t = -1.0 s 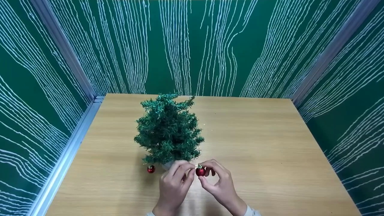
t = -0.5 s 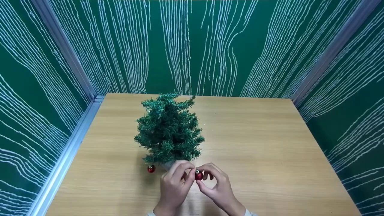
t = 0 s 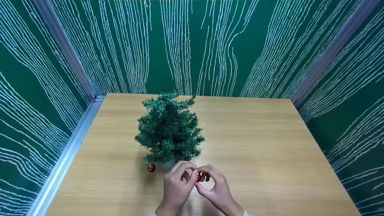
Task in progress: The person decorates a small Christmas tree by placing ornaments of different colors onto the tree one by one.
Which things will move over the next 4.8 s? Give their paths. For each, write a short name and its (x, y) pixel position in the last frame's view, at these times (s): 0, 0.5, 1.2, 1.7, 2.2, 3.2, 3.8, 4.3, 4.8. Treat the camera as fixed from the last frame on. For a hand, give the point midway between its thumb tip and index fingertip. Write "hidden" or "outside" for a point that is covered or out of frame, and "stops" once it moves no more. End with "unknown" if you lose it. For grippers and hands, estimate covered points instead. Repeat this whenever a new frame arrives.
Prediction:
small red ball ornament: (199, 178) (200, 179) (201, 178) (202, 175) (201, 168) (200, 160) stops
left hand: (205, 168) (206, 171) (209, 168) (208, 166) (207, 159) (204, 152) (204, 154) stops
right hand: (203, 175) (207, 171) (208, 169) (209, 165) (209, 157) (208, 150) (206, 150) stops

